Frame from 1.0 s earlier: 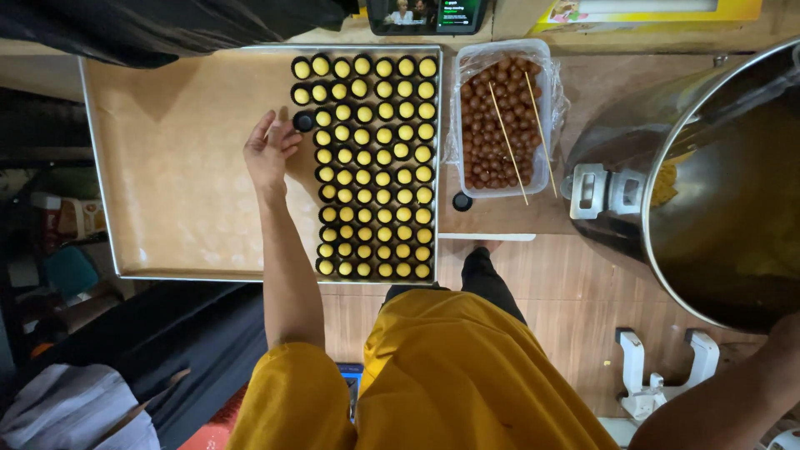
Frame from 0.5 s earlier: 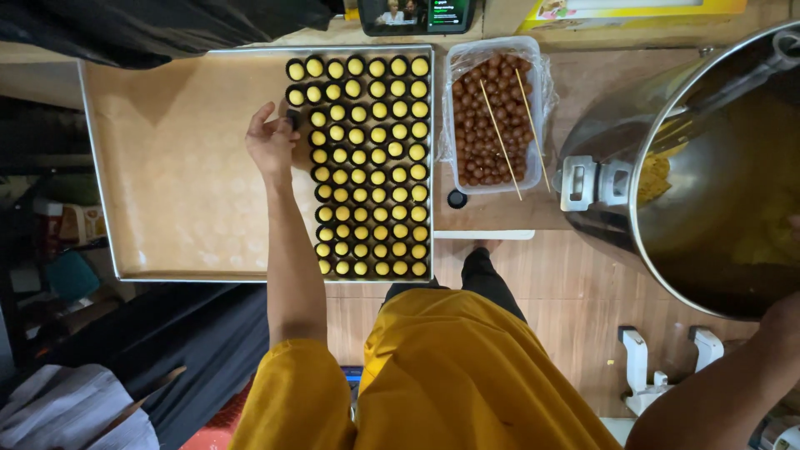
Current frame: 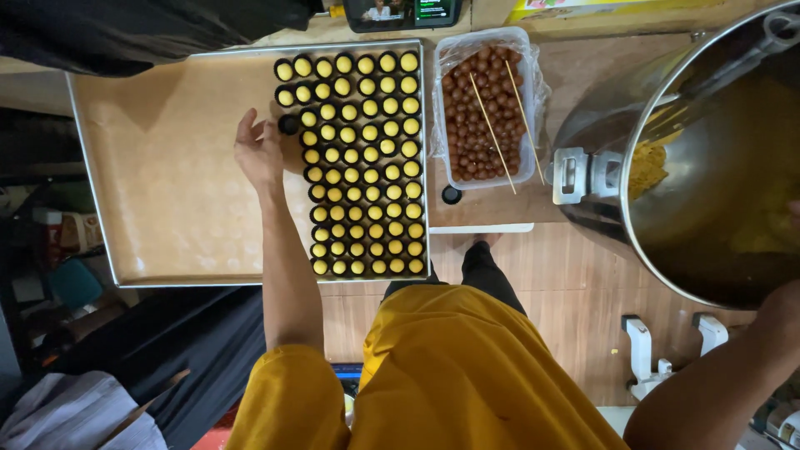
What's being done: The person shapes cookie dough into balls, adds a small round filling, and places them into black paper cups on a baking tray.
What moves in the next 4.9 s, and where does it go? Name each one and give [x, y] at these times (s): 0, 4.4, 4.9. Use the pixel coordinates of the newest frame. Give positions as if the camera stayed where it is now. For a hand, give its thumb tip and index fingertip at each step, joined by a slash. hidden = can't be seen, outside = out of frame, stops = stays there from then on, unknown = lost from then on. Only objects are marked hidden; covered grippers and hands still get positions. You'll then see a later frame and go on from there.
right hand: outside/[788, 223] [510, 232]/[514, 216] [510, 255]/[516, 234]

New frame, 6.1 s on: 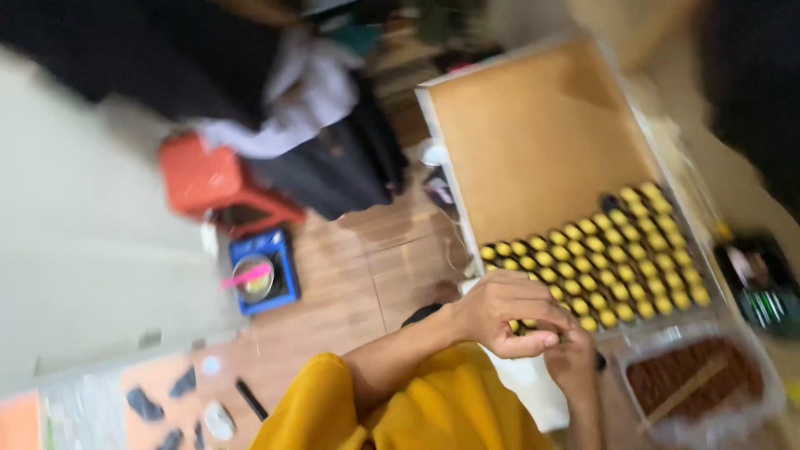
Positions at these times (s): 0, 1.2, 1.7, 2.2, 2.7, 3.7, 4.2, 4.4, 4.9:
left hand: [551, 335]/[560, 330] outside outside outside outside outside outside outside outside/[430, 443]
right hand: [542, 325]/[545, 307] outside outside outside outside outside outside outside [443, 445]/[440, 422]

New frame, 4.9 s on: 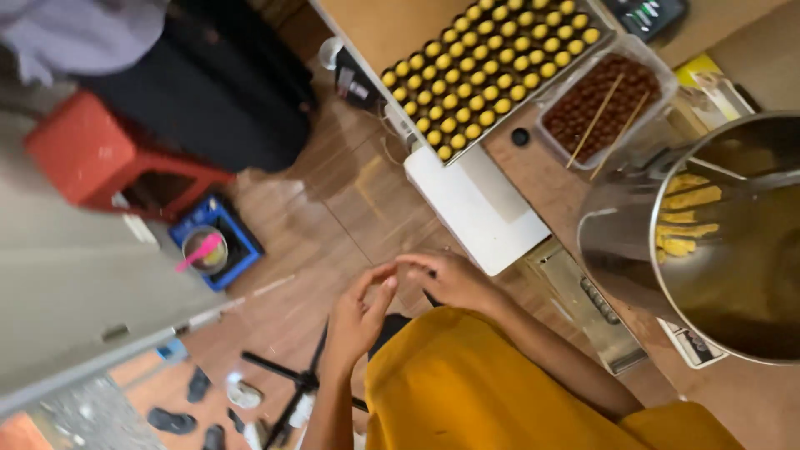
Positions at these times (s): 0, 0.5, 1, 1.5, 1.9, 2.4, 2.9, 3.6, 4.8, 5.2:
left hand: [389, 279]/[392, 265] [474, 134]/[478, 129] [471, 46]/[475, 42] [480, 112]/[478, 102] [490, 118]/[494, 110] [479, 72]/[484, 69] [520, 67]/[519, 62] [491, 62]/[491, 56] [469, 87]/[469, 79] [486, 143]/[501, 137]
right hand: [411, 271]/[403, 257] [507, 178]/[505, 168] [479, 146]/[477, 159] [511, 154]/[509, 155] [519, 157]/[491, 173] [520, 181]/[504, 187] [528, 185]/[517, 189] [506, 166]/[499, 170] [496, 161]/[495, 164] [494, 163]/[497, 162]

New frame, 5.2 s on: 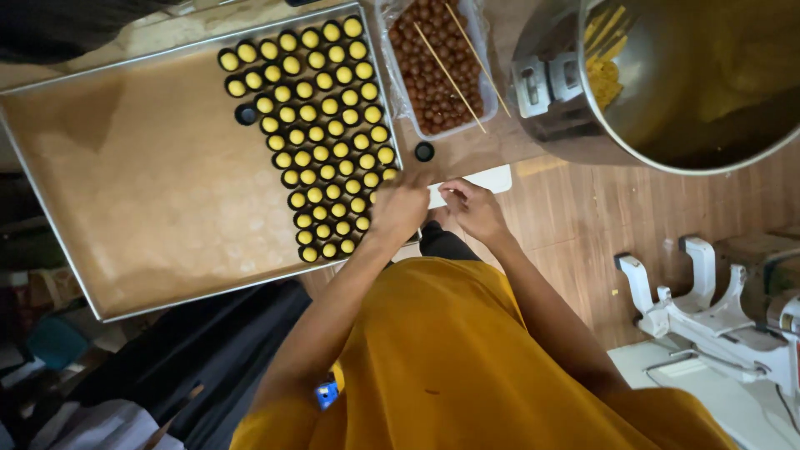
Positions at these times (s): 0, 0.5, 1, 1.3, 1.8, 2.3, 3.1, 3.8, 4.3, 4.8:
stack of black paper cups: [424, 151] [431, 155] [398, 173] [401, 170] [432, 183] [427, 185] [436, 185] [428, 180] [423, 166] [418, 173]
black paper cup: hidden hidden hidden [292, 158] [245, 135] [245, 133] [253, 131] [245, 135] [241, 126] [241, 126]
left hand: [423, 196]/[425, 180] [433, 168]/[429, 162] [404, 189]/[390, 170] [305, 168]/[294, 155] [259, 146]/[259, 130] [258, 158]/[258, 133] [258, 135]/[252, 113] [264, 134]/[248, 114] [419, 185]/[409, 169] [418, 194]/[404, 170]
right hand: [444, 194]/[443, 188] [463, 184]/[458, 172] [410, 174]/[398, 150] [414, 168]/[399, 153] [447, 179]/[434, 167] [441, 179]/[426, 171] [450, 179]/[436, 170] [443, 178]/[429, 165] [440, 175]/[431, 150] [436, 179]/[425, 154]

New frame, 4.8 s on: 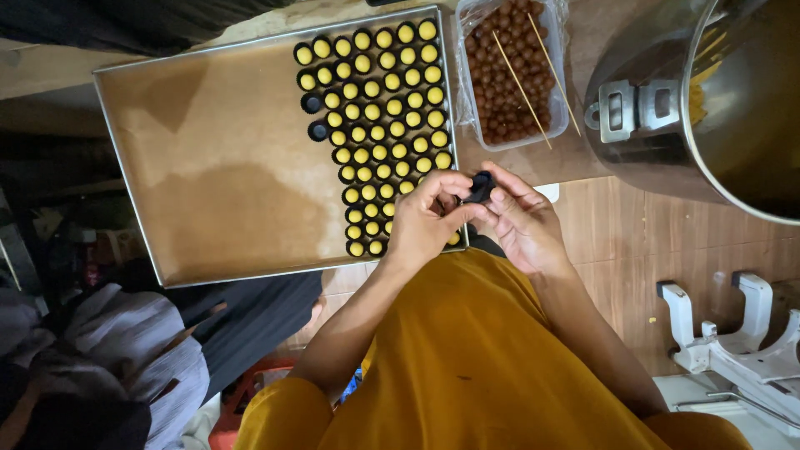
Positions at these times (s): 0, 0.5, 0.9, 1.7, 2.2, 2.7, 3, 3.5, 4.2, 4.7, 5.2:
black paper cup: [474, 193] [320, 160] [323, 155] [320, 144] stops
black paper cup: hidden hidden hidden hidden hidden hidden [488, 191] [320, 172] [326, 166] stops
left hand: [479, 208]/[467, 182] [328, 171]/[316, 152] [321, 178]/[304, 152] [322, 161]/[310, 129] [426, 183]/[425, 168] [486, 207]/[478, 189] [477, 207]/[472, 181] [325, 183]/[315, 169] [328, 182]/[320, 163] [481, 219]/[470, 203] [480, 219]/[468, 199]
right hand: [498, 194]/[488, 167] [507, 193]/[492, 174] [510, 196]/[497, 178] [512, 198]/[498, 181] [509, 196]/[494, 174] [507, 197]/[497, 173] [509, 196]/[499, 173] [505, 197]/[491, 177] stops

